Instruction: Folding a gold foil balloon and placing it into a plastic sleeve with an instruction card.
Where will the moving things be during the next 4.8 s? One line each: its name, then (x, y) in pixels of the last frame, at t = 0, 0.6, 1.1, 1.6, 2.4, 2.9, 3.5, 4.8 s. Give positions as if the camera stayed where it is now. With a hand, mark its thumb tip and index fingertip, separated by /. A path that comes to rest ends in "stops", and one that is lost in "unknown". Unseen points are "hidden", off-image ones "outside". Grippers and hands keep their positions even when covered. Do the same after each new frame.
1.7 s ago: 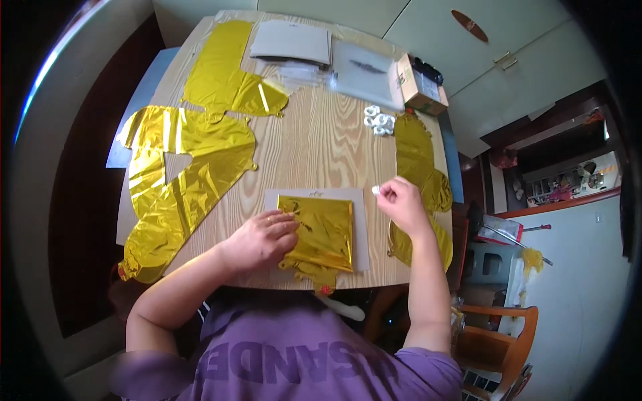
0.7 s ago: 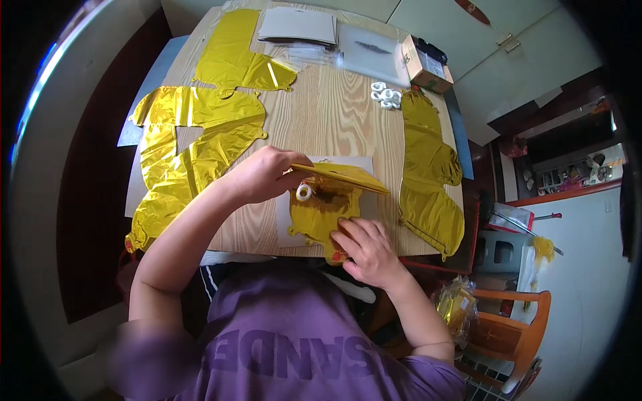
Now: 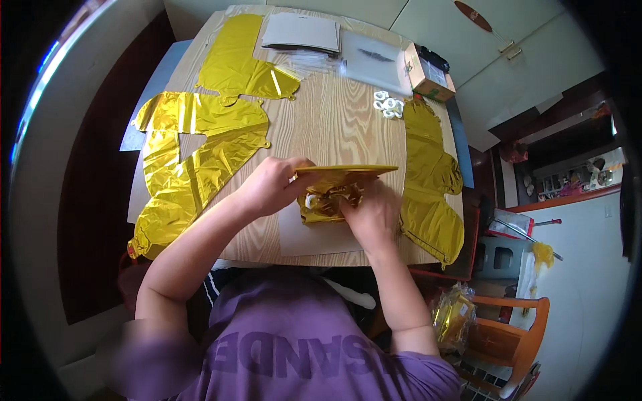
folded gold foil balloon: (336, 188) (333, 212) (324, 212) (337, 212) (333, 219) stops
clear plastic sleeve with warning text: (373, 59) (373, 59) (373, 59) (374, 51) (366, 39) (299, 132) (310, 113) (299, 134)
left hand: (313, 178)/(312, 172) (305, 262)/(320, 213) (324, 239)/(310, 181) (322, 241)/(310, 183) (303, 147)/(307, 112) (289, 164)/(288, 136) (282, 163)/(260, 119) (276, 167)/(280, 155)
right hand: (345, 193)/(358, 181) (368, 200)/(372, 176) (328, 212)/(351, 178) (381, 72)/(385, 76) (374, 38)/(377, 43) (305, 145)/(309, 148) (329, 123)/(326, 134) (374, 105)/(369, 110)

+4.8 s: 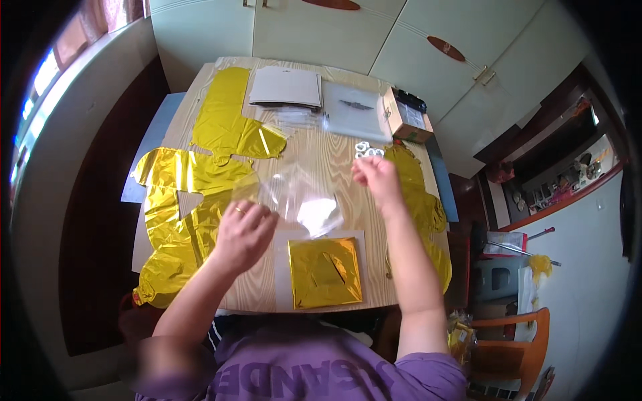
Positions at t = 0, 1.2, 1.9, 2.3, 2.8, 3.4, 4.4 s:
folded gold foil balloon: (325, 272) (325, 272) (325, 272) (325, 272) (325, 272) (325, 272) (315, 287)
grey backing card: (320, 269) (320, 269) (320, 269) (320, 269) (320, 269) (320, 269) (311, 288)
clear plastic sleeve with warning text: (289, 198) (281, 196) (282, 196) (283, 196) (281, 196) (291, 209) (273, 221)
clear plastic sleeve with warning text: (346, 170) (353, 112) (355, 111) (372, 83) (350, 110) (357, 114) (357, 114)
left hand: (271, 227)/(274, 216) (278, 243)/(282, 234) (279, 243)/(282, 234) (279, 243)/(282, 233) (276, 241)/(278, 234) (273, 228)/(275, 223) (271, 251)/(272, 248)
right hand: (357, 160)/(353, 164) (331, 119)/(342, 114) (338, 117)/(342, 115) (389, 74)/(395, 74) (376, 119)/(378, 122) (369, 246)/(371, 234) (323, 311)/(313, 314)

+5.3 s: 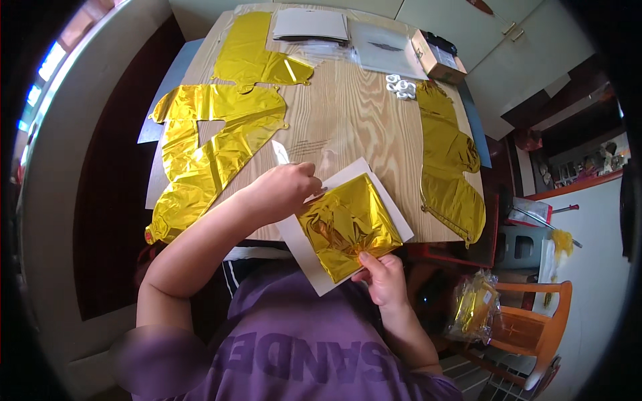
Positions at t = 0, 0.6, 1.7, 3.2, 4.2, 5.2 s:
folded gold foil balloon: (348, 227) (342, 225) (340, 232) (327, 225) (303, 277) (289, 276)
grey backing card: (344, 227) (338, 223) (332, 234) (326, 223) (307, 272) (298, 271)
clear plastic sleeve with warning text: (311, 152) (327, 136) (321, 147) (310, 153) (308, 210) (299, 243)
left hand: (307, 195)/(317, 189) (294, 185)/(308, 175) (299, 174)/(306, 172) (272, 177)/(262, 147) (262, 268)/(276, 267) (250, 255)/(260, 234)
right hand: (363, 252)/(354, 251) (350, 254)/(341, 253) (354, 258)/(348, 258) (337, 254)/(331, 247) (365, 270)/(356, 286) (350, 251)/(340, 264)

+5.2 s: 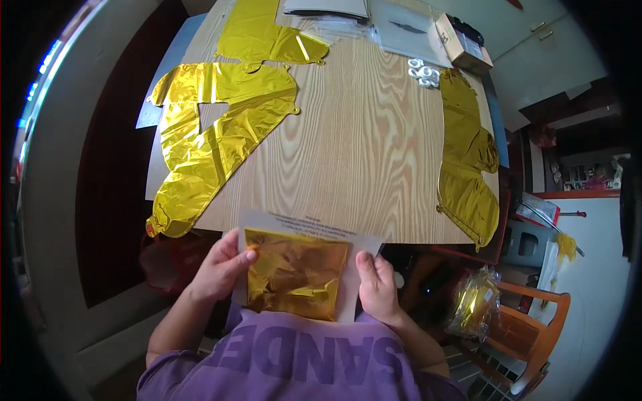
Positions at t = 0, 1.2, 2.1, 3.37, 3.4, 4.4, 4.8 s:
folded gold foil balloon: (295, 275) (340, 204) (333, 184) (335, 175) stops
grey backing card: (304, 269) (337, 214) (333, 190) (334, 179) stops
clear plastic sleeve with warning text: (307, 241) (340, 202) (334, 186) (334, 177) stops
small clear straw: hidden hidden hidden (308, 54) (312, 58) (383, 196) (384, 199)
left hand: (255, 253)/(266, 228) (295, 259)/(278, 210) (301, 242)/(313, 198) (332, 235)/(336, 219) (330, 236)/(334, 220) (332, 228)/(336, 219) (333, 233)/(345, 225)
right hand: (360, 251)/(348, 263) (366, 275)/(395, 219) (370, 246)/(373, 215) (320, 69)/(329, 66) (324, 76)/(332, 73) (380, 226)/(386, 207) (385, 229)/(391, 216)

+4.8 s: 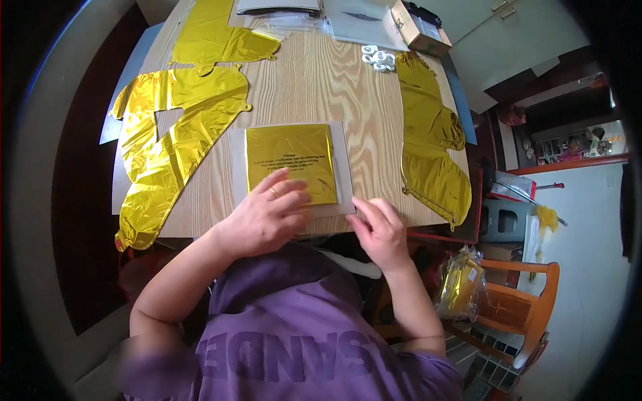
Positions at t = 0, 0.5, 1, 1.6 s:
left hand: (296, 227)/(307, 217) (310, 240)/(332, 231) (308, 235)/(330, 225) (306, 237)/(330, 223)
right hand: (351, 218)/(354, 203) (356, 239)/(358, 227) (357, 234)/(360, 223) (352, 242)/(355, 238)

